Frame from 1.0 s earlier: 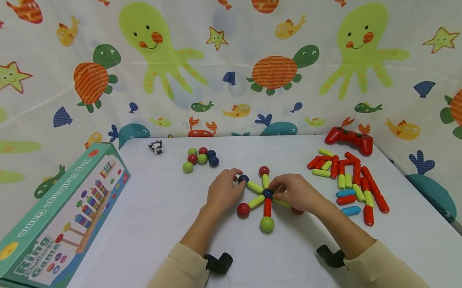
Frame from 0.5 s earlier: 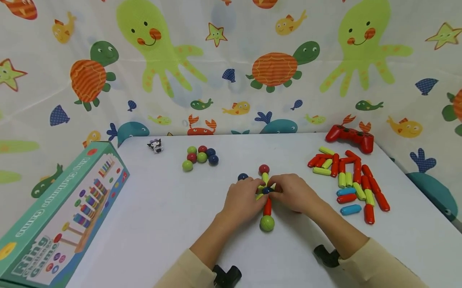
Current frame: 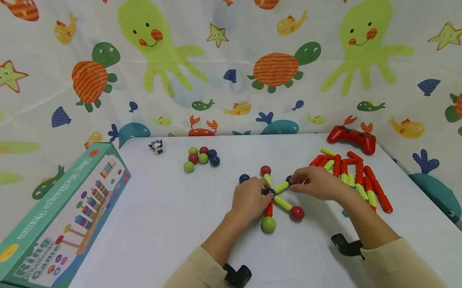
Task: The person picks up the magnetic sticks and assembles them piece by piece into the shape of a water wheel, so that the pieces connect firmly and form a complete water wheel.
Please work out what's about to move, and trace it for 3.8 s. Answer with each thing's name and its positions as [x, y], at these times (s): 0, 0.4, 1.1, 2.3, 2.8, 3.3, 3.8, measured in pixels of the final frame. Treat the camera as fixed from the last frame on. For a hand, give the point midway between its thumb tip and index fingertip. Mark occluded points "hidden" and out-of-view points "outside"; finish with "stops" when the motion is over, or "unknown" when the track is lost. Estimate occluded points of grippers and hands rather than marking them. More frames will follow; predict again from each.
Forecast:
yellow-green magnetic stick: [324, 172] [324, 172] hidden [298, 192] [296, 193] [289, 186] [275, 177]
right hand: [285, 189] [282, 204] unknown

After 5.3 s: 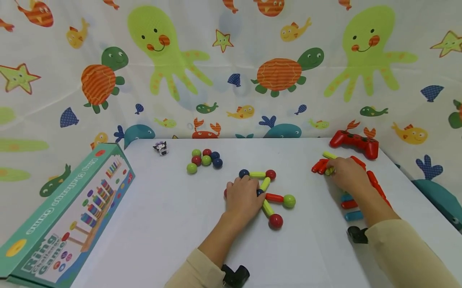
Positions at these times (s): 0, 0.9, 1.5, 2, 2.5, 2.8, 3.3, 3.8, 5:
yellow-green magnetic stick: [258, 174] [258, 174] [258, 174] [258, 174] [258, 174] [258, 174] [247, 178] [239, 180] hidden
yellow-green magnetic stick: [330, 170] [311, 172] [288, 180] [285, 186] [280, 184] [277, 183] [267, 176] [259, 174] [252, 175]
red magnetic stick: [318, 166] [318, 166] [318, 166] [318, 166] [318, 166] [318, 166] [318, 166] [315, 167] [293, 169]
right hand: [326, 175] [305, 174] [282, 177] [279, 184] [274, 182] [273, 182] [266, 176] [302, 168] [286, 173]

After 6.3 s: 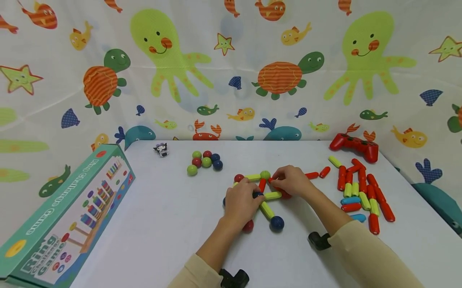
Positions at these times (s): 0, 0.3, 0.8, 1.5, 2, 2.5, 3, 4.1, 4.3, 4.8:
yellow-green magnetic stick: [252, 178] [252, 178] [250, 178] [235, 183] [237, 182] hidden hidden hidden hidden hidden
red magnetic stick: [274, 182] [276, 184] [272, 182] [257, 177] [257, 178] [257, 178] [240, 182] hidden hidden hidden
red magnetic stick: [311, 175] [309, 176] [305, 176] [286, 186] [282, 189] [278, 188] [262, 179] [257, 179] stops
red magnetic stick: [325, 171] [325, 171] [325, 171] [325, 171] [325, 171] [325, 171] [325, 171] [319, 176] [308, 174] [288, 187]
right hand: [269, 181] [282, 174] [301, 179] [281, 183] [278, 187] [274, 185] [290, 174] [315, 179] [303, 177] [283, 182]

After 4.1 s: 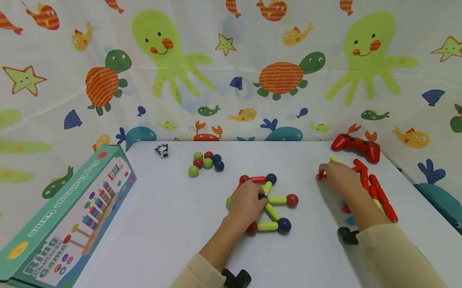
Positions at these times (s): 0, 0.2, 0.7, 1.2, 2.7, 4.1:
yellow-green magnetic stick: [268, 226] [268, 226] [268, 226] [268, 226] [278, 219] [277, 218]
red magnetic stick: [258, 179] [258, 179] [258, 179] [258, 179] [252, 177] [247, 177]
red magnetic stick: [321, 176] [310, 175] [290, 188] [281, 189] [274, 180] [273, 178]
yellow-green magnetic stick: [335, 160] [335, 160] [335, 160] [335, 160] [335, 160] [322, 160]
right hand: [317, 180] [305, 178] [284, 183] [277, 190] [293, 171] [320, 163]

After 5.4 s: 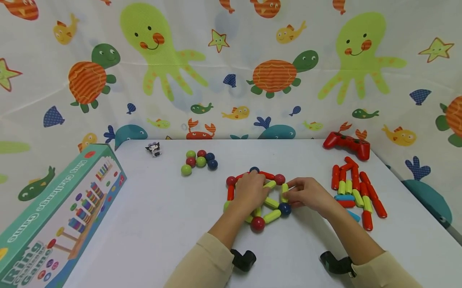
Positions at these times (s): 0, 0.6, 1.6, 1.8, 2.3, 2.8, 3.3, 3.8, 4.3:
light blue magnetic stick: [354, 216] [354, 216] [354, 216] [354, 216] [354, 216] [354, 216] [332, 206] [272, 183] [259, 186]
left hand: [265, 189] [265, 189] [266, 189] [266, 190] [261, 189] [240, 189] [230, 191] [199, 172] [180, 166]
right hand: [280, 192] [279, 194] [281, 195] [281, 195] [281, 195] [324, 200] [323, 204] [270, 181] [254, 185]

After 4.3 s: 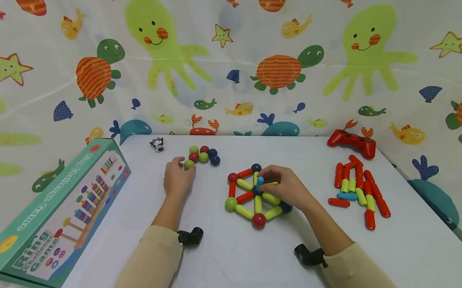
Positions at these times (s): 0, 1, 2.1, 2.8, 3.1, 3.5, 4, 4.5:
green magnetic ball: [188, 165] [258, 171] [262, 173] stops
red magnetic stick: [339, 202] [339, 202] [339, 202] [337, 201] [332, 201] [291, 171] [275, 169] [275, 169]
left hand: [183, 162] [254, 172] [258, 172] stops
right hand: [256, 182] [255, 182] [265, 184] [328, 195] [326, 205] [288, 174] [271, 172] [306, 176]

